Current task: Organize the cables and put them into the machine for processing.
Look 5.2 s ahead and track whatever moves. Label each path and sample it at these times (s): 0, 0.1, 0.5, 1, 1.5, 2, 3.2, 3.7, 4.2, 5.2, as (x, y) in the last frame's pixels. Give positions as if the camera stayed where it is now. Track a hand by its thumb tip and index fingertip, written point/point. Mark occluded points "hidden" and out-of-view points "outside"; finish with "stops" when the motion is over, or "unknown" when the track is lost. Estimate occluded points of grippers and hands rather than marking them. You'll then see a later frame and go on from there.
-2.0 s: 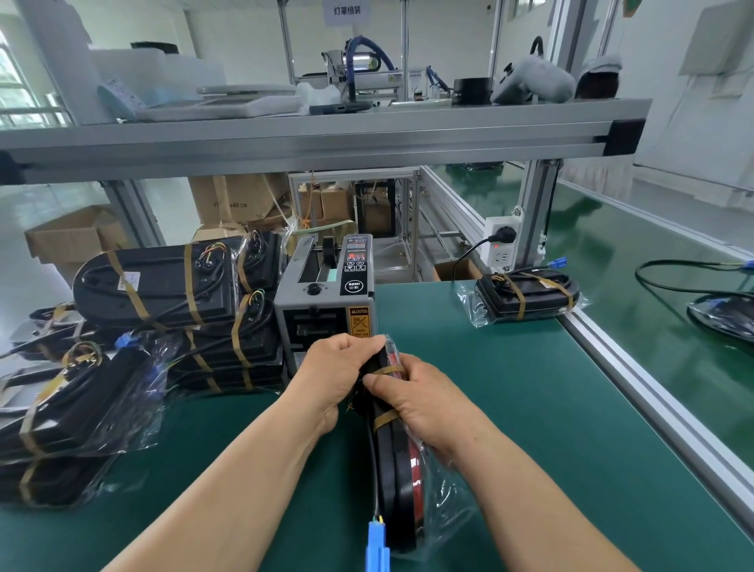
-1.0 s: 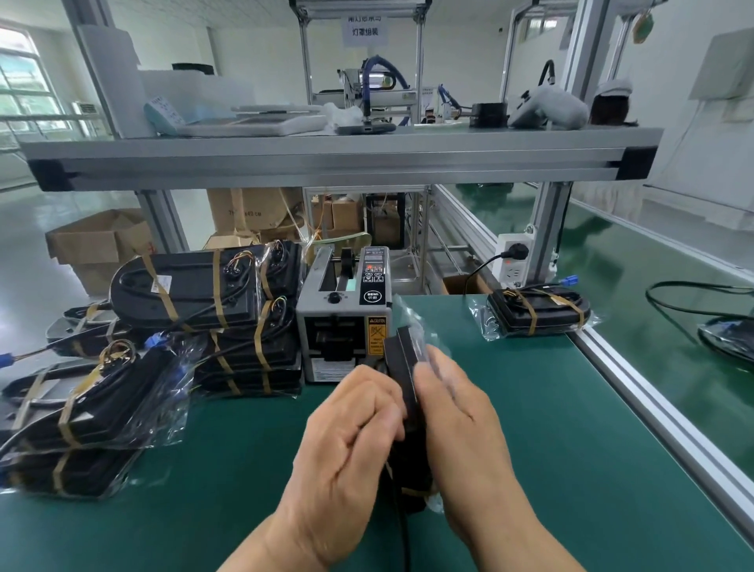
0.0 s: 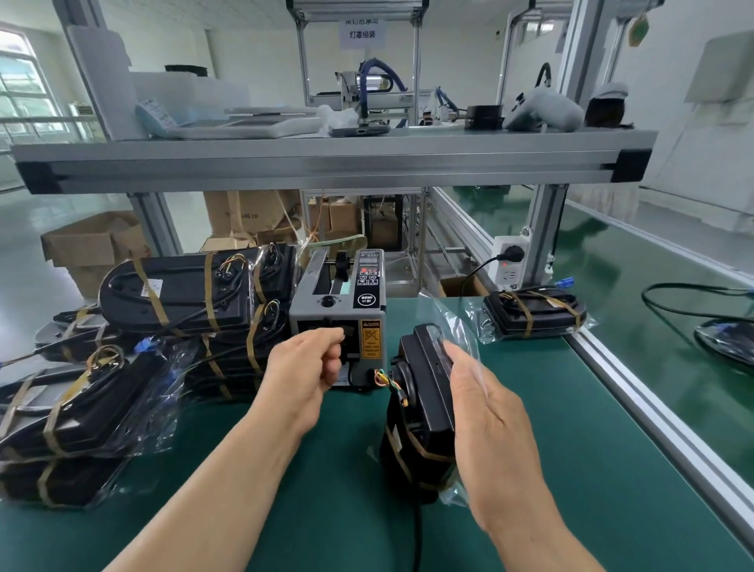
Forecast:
black lamp unit with cable, tan bands and clear plastic wrap: (422, 413) (418, 412) (409, 418) (402, 421) (398, 420) (399, 419) (395, 444) (410, 451) (400, 442) (401, 461)
left hand: (342, 332)/(339, 338) (365, 329)/(361, 343) (416, 355)/(408, 368) (409, 365)/(399, 374) (405, 366)/(391, 376) (413, 380)/(389, 365) (418, 493)/(404, 491) (332, 395)/(334, 397) (332, 334)/(335, 338) (417, 439)/(408, 451)
right hand: (459, 360)/(433, 330) (449, 354)/(409, 350) (437, 363)/(400, 348) (428, 367)/(390, 342) (427, 373)/(389, 349) (425, 371)/(386, 367) (423, 414)/(412, 378) (499, 418)/(441, 390) (476, 418)/(431, 388) (451, 431)/(417, 399)

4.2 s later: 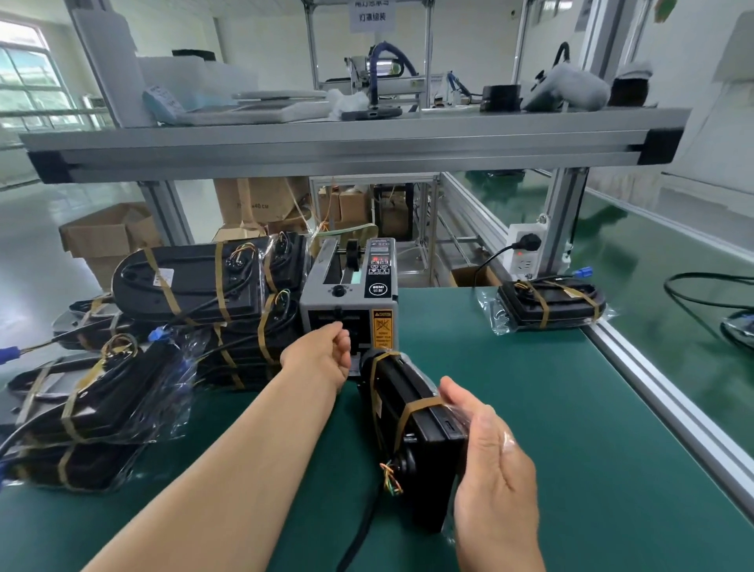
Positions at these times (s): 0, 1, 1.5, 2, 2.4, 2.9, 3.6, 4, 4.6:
black lamp unit with cable, tan bands and clear plastic wrap: (412, 434) (414, 454) (409, 462) (410, 459) (408, 450) stops
left hand: (343, 324)/(346, 328) (431, 431)/(421, 444) (425, 435)/(413, 451) (415, 414)/(401, 416) (428, 470)/(399, 435) (419, 440)/(399, 430) (341, 324)/(345, 328) (364, 348)/(362, 358) (386, 364)/(379, 375)
right hand: (493, 411)/(445, 380) (466, 425)/(430, 391) (458, 418)/(422, 390) (452, 430)/(418, 395) (456, 397)/(430, 371) (382, 352)/(386, 364) (379, 355)/(395, 368) (397, 345)/(408, 366) (395, 346)/(400, 368)

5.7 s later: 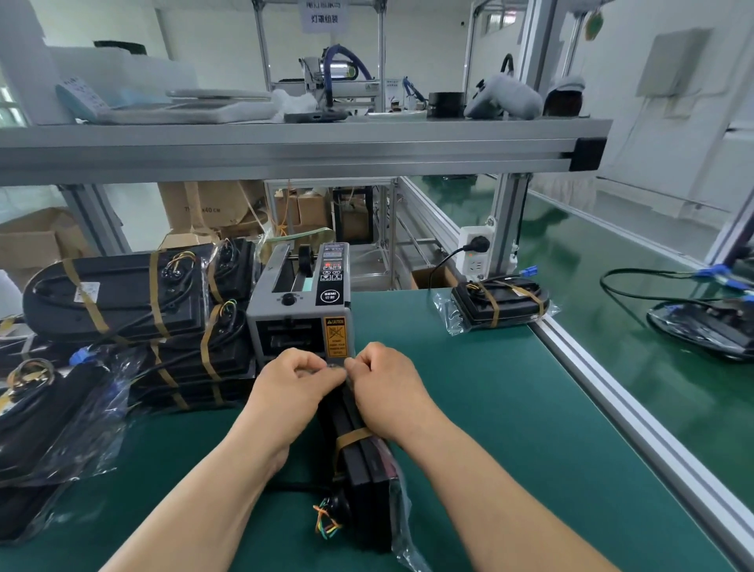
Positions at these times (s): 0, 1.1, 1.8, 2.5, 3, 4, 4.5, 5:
black lamp unit with cable, tan bands and clear plastic wrap: (359, 458) (357, 461) (351, 460) (355, 446) (371, 445) outside outside (7, 377)
left hand: (343, 366)/(332, 365) (326, 377)/(314, 369) (316, 424)/(304, 402) (322, 446)/(312, 420) (309, 458)/(296, 436) outside outside outside
right hand: (345, 354)/(353, 373) (309, 355)/(352, 374) (303, 389)/(344, 376) (305, 389)/(345, 377) (344, 376)/(370, 385) outside/(4, 276) (68, 349)/(75, 318) (106, 369)/(84, 317)

